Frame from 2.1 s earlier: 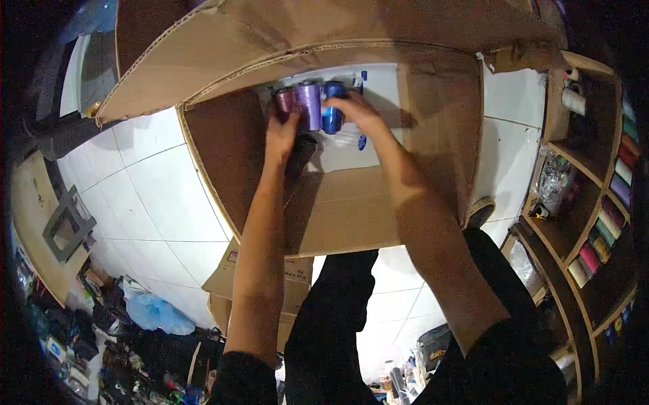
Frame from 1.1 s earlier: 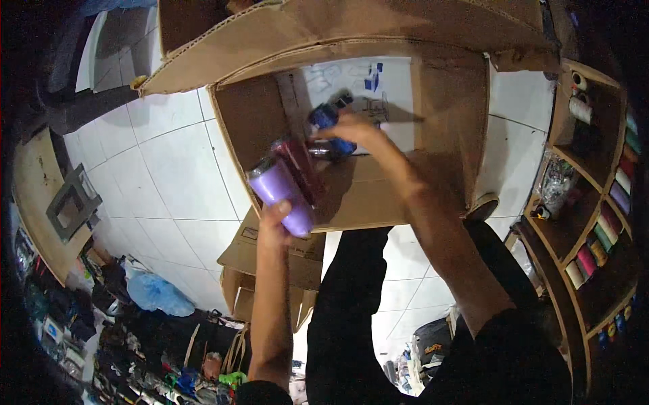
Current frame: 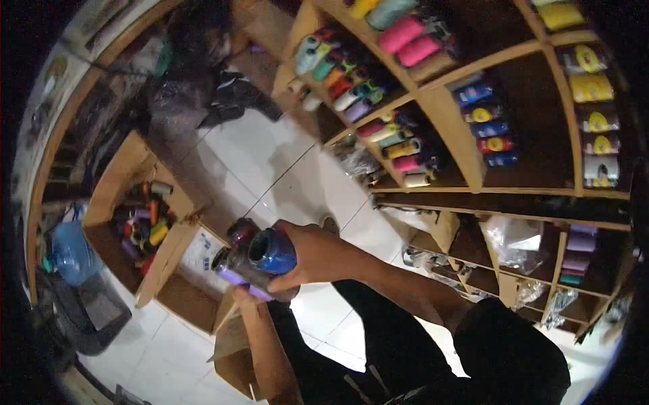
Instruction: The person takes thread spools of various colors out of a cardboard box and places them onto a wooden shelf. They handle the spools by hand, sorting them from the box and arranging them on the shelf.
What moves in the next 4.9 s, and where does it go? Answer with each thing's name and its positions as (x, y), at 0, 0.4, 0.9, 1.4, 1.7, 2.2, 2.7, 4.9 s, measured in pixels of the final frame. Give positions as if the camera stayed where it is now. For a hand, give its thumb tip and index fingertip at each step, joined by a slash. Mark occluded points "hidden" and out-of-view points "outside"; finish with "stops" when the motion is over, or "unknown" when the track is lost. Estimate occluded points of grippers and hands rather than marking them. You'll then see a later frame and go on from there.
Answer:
blue thread spool: (272, 252) (466, 166) (463, 91) (454, 85) stops
lavender thread spool: (239, 277) (328, 214) (323, 239) (317, 234) (334, 213) (349, 194) (329, 210) (340, 217)
maroon thread spool: (242, 234) (421, 180) (395, 193) (384, 188) (393, 162) (397, 155) (380, 169) (473, 122)
dark brown thread spool: (259, 275) (380, 225) (366, 233) (360, 227) (378, 200) (447, 144) (464, 110) (466, 102)
left hand: (238, 291)/(243, 247) (359, 238)/(382, 169) (349, 247)/(355, 187) (346, 238)/(347, 183) (363, 216)/(363, 166) (377, 196)/(361, 155) (357, 212)/(339, 171) (373, 222)/(359, 187)
right hand: (276, 288)/(274, 240) (474, 171)/(451, 150) (464, 96)/(473, 91) (451, 78)/(473, 84) (435, 124)/(444, 118) (465, 171)/(440, 154) (451, 115)/(459, 109) (459, 136)/(461, 130)

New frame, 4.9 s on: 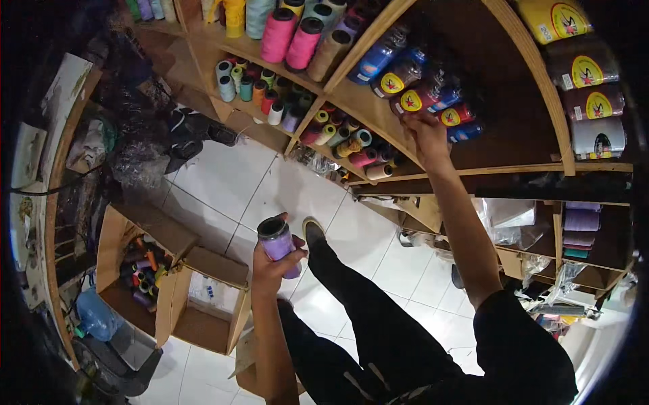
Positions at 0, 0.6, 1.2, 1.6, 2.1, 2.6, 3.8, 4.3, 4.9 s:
lavender thread spool: (280, 247) (285, 244) (322, 219) (393, 198) (445, 115) (433, 119) stops
cardboard box with white lining: (206, 302) (206, 302) (206, 302) (206, 302) (206, 302) (206, 302) (206, 302) (204, 317) (213, 338)
small printed cardboard box: (249, 364) (249, 364) (249, 364) (249, 364) (249, 364) (249, 364) (249, 364) (265, 377) outside
left hand: (303, 253)/(286, 217) (306, 252)/(290, 216) (311, 218)/(310, 202) (355, 233)/(344, 206) (314, 242)/(300, 222) (278, 262)/(274, 252) (253, 308)/(246, 304) (282, 360)/(280, 361) outside
right hand: (406, 118)/(409, 110) (402, 111)/(414, 103) (340, 240)/(349, 200) (419, 202)/(422, 173) (455, 119)/(467, 100) (454, 120)/(468, 101) (234, 277)/(233, 259) (236, 276)/(225, 266) (242, 290)/(230, 278)

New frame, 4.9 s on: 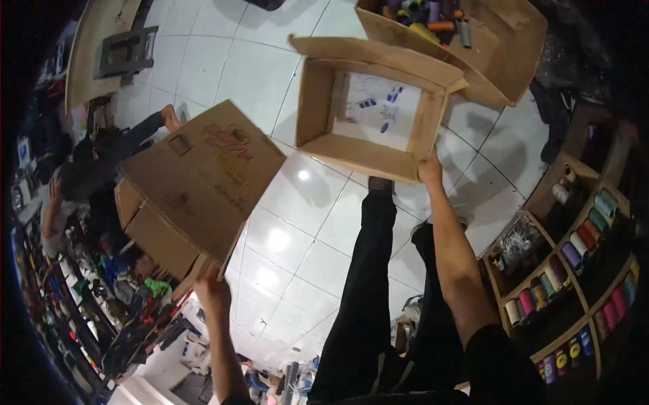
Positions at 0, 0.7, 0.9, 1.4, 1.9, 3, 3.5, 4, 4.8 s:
cardboard box with white lining: (373, 113) (347, 115) stops
small printed cardboard box: (198, 187) (291, 165) (295, 156) (274, 150) (292, 128) (328, 128) stops
large cardboard box of spools: (456, 40) (456, 40) (456, 40) (456, 40) (456, 40) (489, 90) (476, 176) (470, 172) (470, 172)
pale teal thread spool: hidden hidden hidden hidden hidden (456, 67) (456, 67) (459, 123) (479, 137)
red thread spool: hidden hidden hidden hidden hidden (419, 75) (419, 75) (424, 113) hidden
left hand: (222, 267)/(224, 259) (295, 266)/(312, 244) (302, 254)/(323, 233) (284, 228)/(300, 211) (313, 182)/(323, 174) (384, 132)/(383, 127) (433, 144)/(420, 129) (443, 117)/(407, 105) (441, 116)/(411, 113)
right hand: (421, 153)/(434, 138) (389, 156)/(384, 156) (392, 153)/(387, 154) (348, 153)/(353, 155) (405, 171)/(402, 168) (470, 187)/(471, 186) (421, 224)/(420, 223) (443, 127)/(463, 118) (478, 144)/(477, 145)

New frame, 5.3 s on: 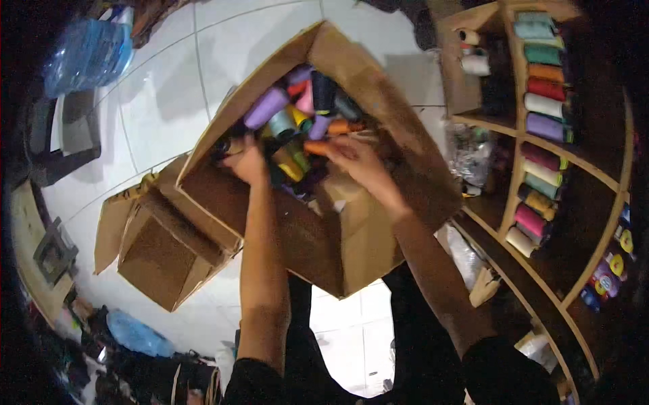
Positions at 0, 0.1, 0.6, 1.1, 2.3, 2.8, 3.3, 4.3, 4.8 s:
pale teal thread spool: (282, 124) (282, 124) (284, 120) (409, 282) (595, 291) stops
yellow thread spool: hidden hidden hidden (319, 183) (510, 351) (582, 350) (571, 285) (586, 306) (586, 306)
red thread spool: hidden hidden hidden hidden (556, 356) (549, 391) outside hidden hidden
tan thread spool: (233, 147) (235, 146) (256, 155) (309, 235) (494, 352) (501, 362) outside outside outside
left hand: (255, 130)/(232, 149) (259, 130)/(231, 151) (274, 148)/(252, 159) (323, 231)/(324, 207) (511, 356)/(515, 301) (510, 373)/(527, 332) outside/(470, 363) unknown
right hand: (332, 145)/(332, 136) (300, 136)/(317, 114) (278, 141)/(297, 118) (376, 316)/(388, 250) (553, 336)/(557, 314) (582, 342)/(586, 334) (576, 275)/(575, 271) unknown

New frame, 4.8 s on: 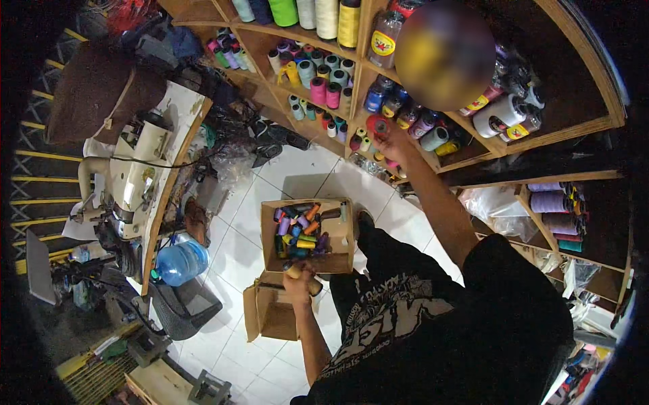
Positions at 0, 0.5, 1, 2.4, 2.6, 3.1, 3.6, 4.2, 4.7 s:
red thread spool: (377, 126) (363, 111) (370, 108) stops
tan thread spool: (305, 279) (302, 285) (304, 272) (385, 115) stops
golden yellow thread spool: hidden hidden hidden hidden hidden (302, 239) (304, 240) (301, 227) (319, 276)
lime green thread spool: hidden hidden hidden hidden hidden hidden hidden (307, 238) (318, 259)
yellow thread spool with blue core: hidden hidden hidden hidden hidden hidden hidden (299, 245) (316, 276)
left hand: (310, 267)/(300, 261) (308, 274)/(298, 268) (312, 260)/(300, 255) (325, 278)/(305, 265) (308, 262)/(303, 258) (294, 233)/(284, 237) (299, 232)/(281, 236) (298, 249)/(292, 237) (304, 265)/(312, 238)
right hand: (386, 113)/(376, 117) (359, 118)/(366, 116) (376, 115)/(372, 117) (375, 163)/(375, 156) (345, 230)/(342, 222) (310, 251)/(309, 229) (309, 253)/(310, 233) (314, 241)/(309, 231) (326, 265)/(321, 244)

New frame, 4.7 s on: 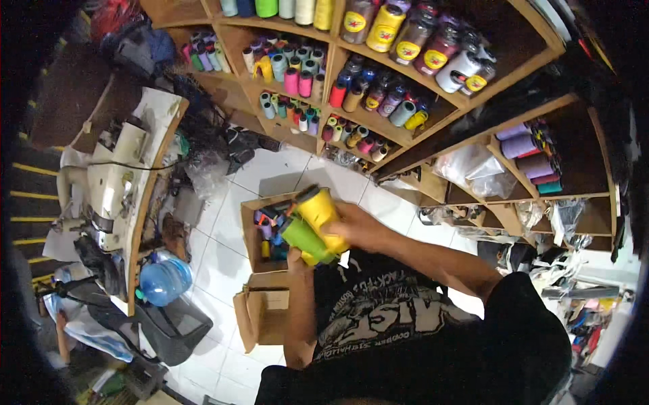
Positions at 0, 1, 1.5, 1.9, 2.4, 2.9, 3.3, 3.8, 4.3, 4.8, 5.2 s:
golden yellow thread spool: (322, 218) (372, 117) (380, 124) (365, 105) (377, 99) stops
lime green thread spool: (307, 240) (337, 197) (326, 207) (295, 229) (298, 212) (371, 149) (393, 116) (367, 120) (388, 109) stops
dark green thread spool: hidden (334, 183) (318, 201) (296, 224) (303, 210) (327, 191) (321, 194) (306, 210) (352, 175) (384, 124) (393, 121)
yellow thread spool with blue core: (308, 257) (322, 229) (312, 245) (293, 265) (284, 245) (313, 209) (307, 212) (296, 229) (330, 202) (308, 228) (320, 223)
left hand: (295, 245)/(298, 221) (303, 212)/(307, 169) (293, 235)/(294, 188) (271, 254)/(278, 231) (281, 243)/(282, 219) (318, 206)/(308, 190) (309, 212)/(295, 198) (304, 220)/(295, 207) (341, 204)/(327, 181) (321, 221)/(309, 206) (328, 221)/(317, 208)
right hand: (321, 229)/(312, 214) (338, 146)/(343, 129) (375, 131)/(379, 125) (359, 112)/(377, 102) (340, 141)/(339, 142) (371, 154)/(361, 159) (374, 120)/(372, 117) (369, 126)/(363, 130) (355, 183)/(350, 174) (381, 131)/(393, 130) (372, 134)/(375, 136)

